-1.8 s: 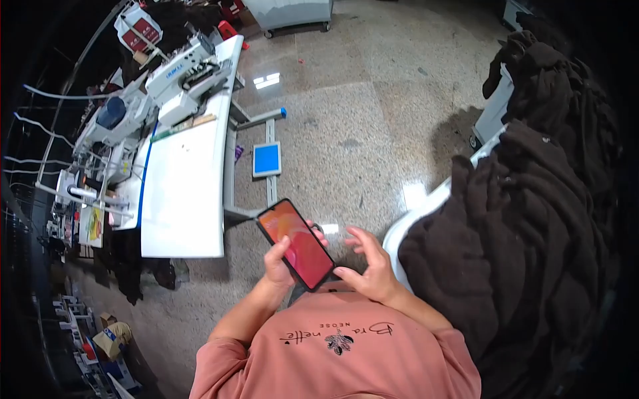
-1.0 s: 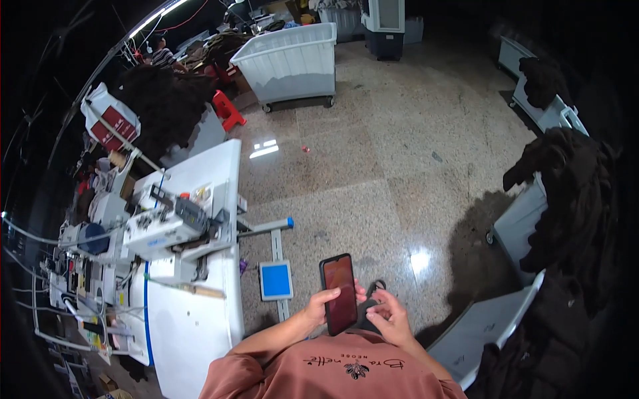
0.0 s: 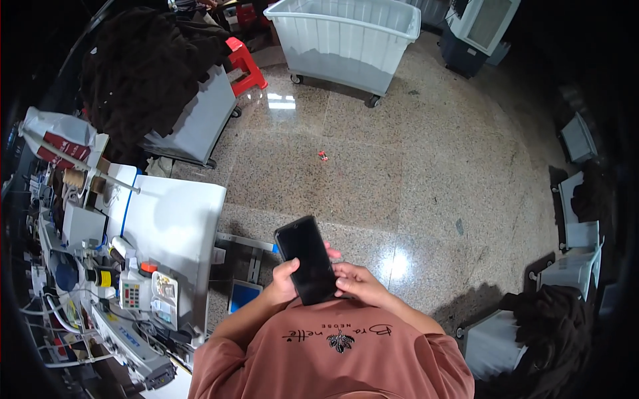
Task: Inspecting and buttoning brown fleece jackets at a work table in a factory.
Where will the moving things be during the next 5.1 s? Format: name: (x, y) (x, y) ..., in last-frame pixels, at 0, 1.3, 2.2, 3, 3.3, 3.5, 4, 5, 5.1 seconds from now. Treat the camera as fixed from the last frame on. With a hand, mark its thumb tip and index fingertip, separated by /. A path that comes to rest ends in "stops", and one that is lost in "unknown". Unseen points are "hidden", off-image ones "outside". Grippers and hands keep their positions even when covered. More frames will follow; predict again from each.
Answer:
black smartphone: (307, 260) (252, 45) (255, 12) (269, 4) (278, 4) (286, 4) outside outside outside
left hand: (291, 259)/(328, 247) (226, 32)/(246, 34) (248, 4)/(256, 5) outside outside outside outside (259, 5)/outside (259, 6)/(254, 1)
right hand: (335, 280)/(324, 270) (258, 50)/(250, 58) (262, 10)/(256, 16) (265, 4)/(265, 5) (271, 7)/(271, 6) (276, 6)/(277, 7) (268, 1)/(271, 4) outside outside

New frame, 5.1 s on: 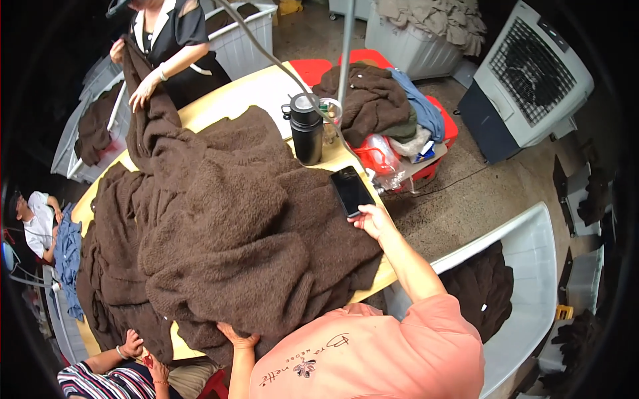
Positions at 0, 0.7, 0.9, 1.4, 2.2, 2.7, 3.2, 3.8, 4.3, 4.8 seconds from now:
black smartphone: (352, 193) (348, 162) stops
brown fleece jacket: (250, 239) (250, 246) (240, 265) (264, 237) (252, 266) (260, 273) (221, 287) (245, 281) (254, 295) (253, 276)
left hand: (262, 327)/(228, 313) (263, 320)/(237, 300) (259, 324)/(244, 314) (193, 324)/(172, 314) (230, 335)/(233, 334) (245, 329)/(243, 326) (128, 289)/(123, 281) (140, 286)/(136, 280) (162, 304)/(161, 295) (248, 317)/(246, 310)
right hand: (359, 208)/(352, 208) (353, 196)/(362, 184) (301, 244)/(302, 212) (402, 239)/(398, 237) (258, 316)/(254, 298) (264, 322)/(252, 316) (370, 295)/(373, 288) (374, 223)/(373, 211) (388, 237)/(389, 225) (266, 314)/(254, 311)

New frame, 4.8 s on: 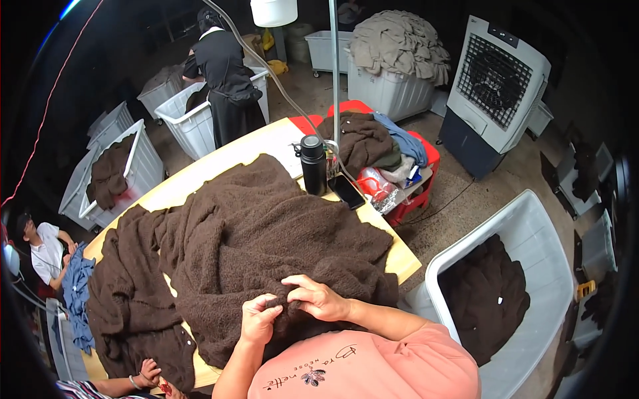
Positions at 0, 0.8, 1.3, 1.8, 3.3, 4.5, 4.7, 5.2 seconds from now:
brown fleece jacket: (285, 274) (278, 275) (270, 277) (267, 276) (261, 288) (279, 291) (281, 293) (277, 297)
left hand: (283, 308)/(281, 301) (289, 314)/(287, 312) (280, 305)/(282, 303) (278, 305)/(281, 304) (270, 297)/(267, 290) (264, 295)/(264, 292) (264, 296)/(266, 294) (254, 305)/(254, 303)
right hand: (298, 305)/(289, 299) (293, 311)/(285, 307) (291, 313)/(284, 310) (291, 309)/(286, 308) (300, 284)/(282, 264) (325, 308)/(327, 293) (341, 295)/(338, 290) (359, 296)/(348, 296)

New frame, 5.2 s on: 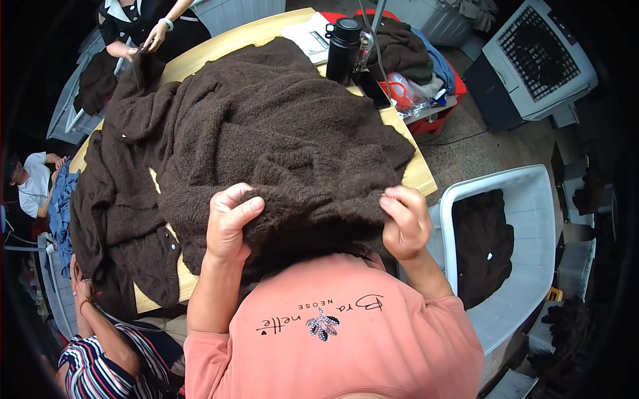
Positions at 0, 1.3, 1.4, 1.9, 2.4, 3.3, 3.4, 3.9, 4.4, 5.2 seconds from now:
brown fleece jacket: (295, 190) (275, 181) (273, 182) (273, 181) (270, 181) (277, 187) (276, 189) (274, 205) (294, 187) (278, 171)
left hand: (262, 199)/(262, 195) (290, 209)/(291, 200) (288, 210)/(289, 202) (277, 208)/(281, 203) (265, 211)/(272, 204) (277, 222)/(282, 215) (266, 221)/(269, 214) (243, 262)/(242, 265) (260, 204)/(261, 199) (281, 202)/(277, 197)
right hand: (393, 204)/(387, 201) (313, 205)/(303, 203) (311, 206)/(301, 202) (303, 205)/(291, 199) (300, 197)/(289, 194) (309, 224)/(308, 223) (307, 225)/(303, 222) (301, 218)/(282, 206) (378, 103)/(374, 109) (297, 198)/(297, 192)

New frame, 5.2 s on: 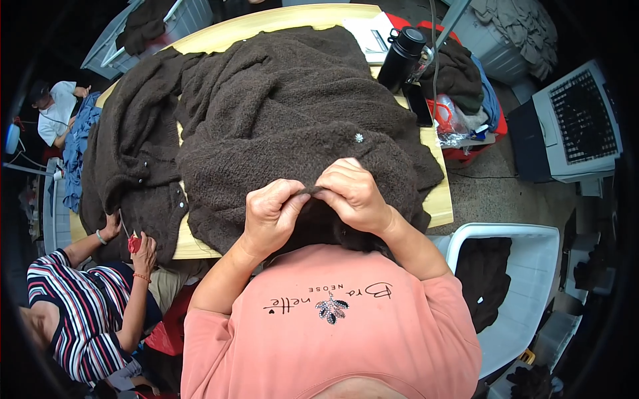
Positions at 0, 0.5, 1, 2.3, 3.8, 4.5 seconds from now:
brown fleece jacket: (310, 165) (308, 166) (310, 169) (306, 178) (299, 168) (300, 169)
left hand: (304, 196)/(302, 191) (309, 205)/(310, 191) (315, 208)/(315, 207) (325, 207)/(319, 213) (300, 201)/(304, 194) (296, 201)/(301, 198)
right hand: (321, 196)/(322, 190) (326, 200)/(321, 196) (327, 209)/(329, 207) (335, 244)/(331, 239) (322, 201)/(314, 188) (324, 209)/(316, 203)

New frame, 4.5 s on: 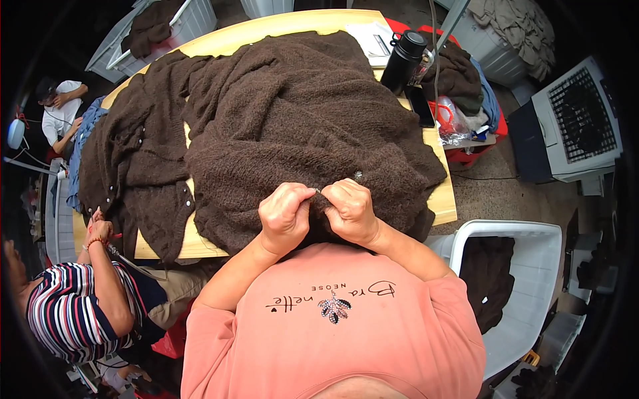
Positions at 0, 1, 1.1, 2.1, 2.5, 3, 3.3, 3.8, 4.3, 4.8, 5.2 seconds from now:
brown fleece jacket: (310, 165) (315, 184) (317, 182) (309, 156) (313, 155) (315, 157) (316, 157) (317, 157) stops
left hand: (306, 196)/(311, 192) (265, 217)/(276, 204) (261, 218)/(272, 203) (315, 197)/(318, 189) (319, 197)/(322, 192) (333, 200)/(333, 191) (334, 198)/(333, 192) (339, 200)/(341, 194) (337, 200)/(341, 194) (340, 202)/(345, 196) (342, 206)/(341, 205)
right hand: (332, 204)/(325, 198) (360, 211)/(358, 203) (363, 209)/(361, 199) (386, 171)/(393, 154) (345, 198)/(345, 192) (347, 198)/(346, 194) (350, 195)/(350, 193) (349, 202)/(351, 199) (353, 215)/(369, 202) (353, 206)/(356, 193) (352, 200)/(353, 198)

